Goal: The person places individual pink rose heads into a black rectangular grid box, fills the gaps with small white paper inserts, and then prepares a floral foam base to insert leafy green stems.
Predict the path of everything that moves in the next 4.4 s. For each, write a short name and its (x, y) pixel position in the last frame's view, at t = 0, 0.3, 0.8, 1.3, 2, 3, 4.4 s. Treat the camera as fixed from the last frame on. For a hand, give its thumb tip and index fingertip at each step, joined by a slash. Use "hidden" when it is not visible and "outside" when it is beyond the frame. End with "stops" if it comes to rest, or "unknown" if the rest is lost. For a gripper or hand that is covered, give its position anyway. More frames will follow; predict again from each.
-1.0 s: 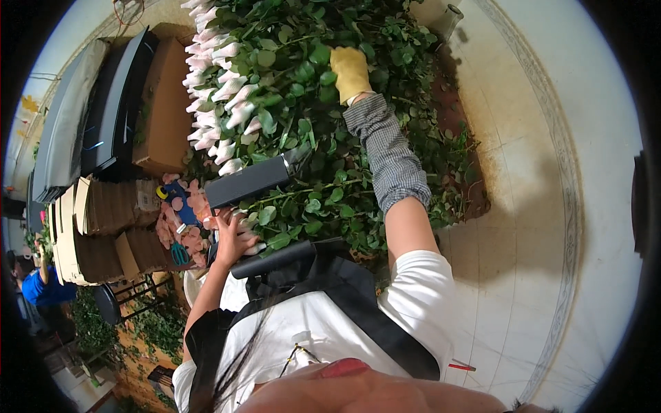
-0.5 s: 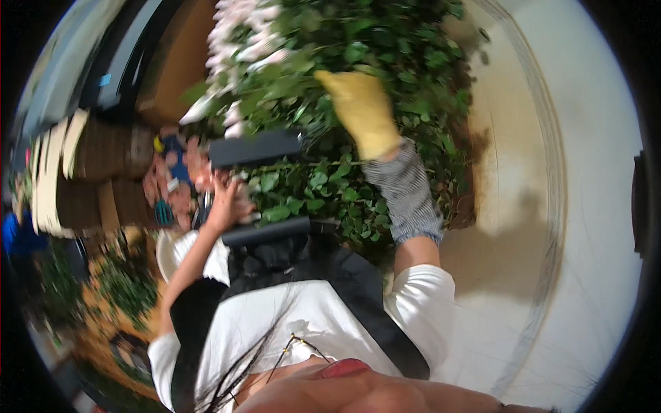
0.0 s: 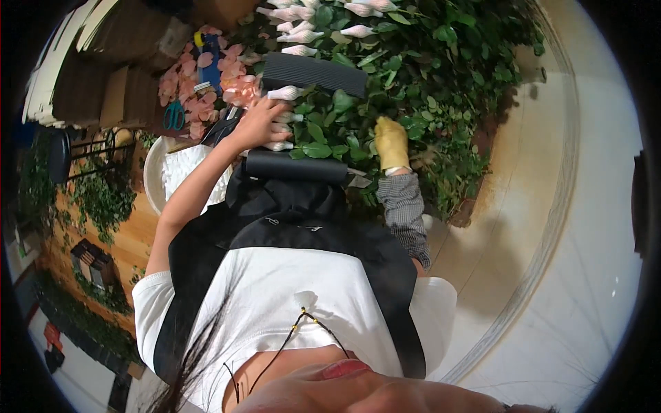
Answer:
pink rose with leafy stem: hidden hidden hidden (311, 136) (315, 133) (293, 121) (293, 121)
left hand: (285, 135)/(286, 108) (281, 130)/(282, 103) (272, 129)/(276, 109) (272, 146)/(257, 143) (272, 129)/(267, 128) (264, 111)/(255, 108) (173, 159)/(152, 154)
right hand: (376, 124)/(376, 119) (374, 131)/(375, 127) (377, 134)/(388, 121) (294, 147)/(301, 141) (306, 140)/(310, 135) (315, 118)/(316, 117) (290, 140)/(296, 130)

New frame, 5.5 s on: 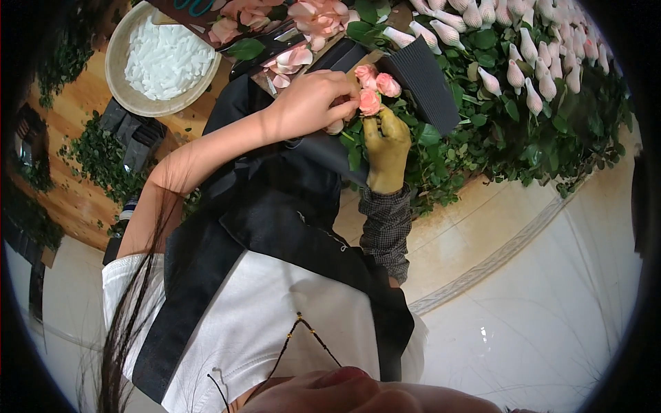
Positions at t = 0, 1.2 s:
left hand: (352, 104)/(354, 97) (362, 115)/(362, 107)

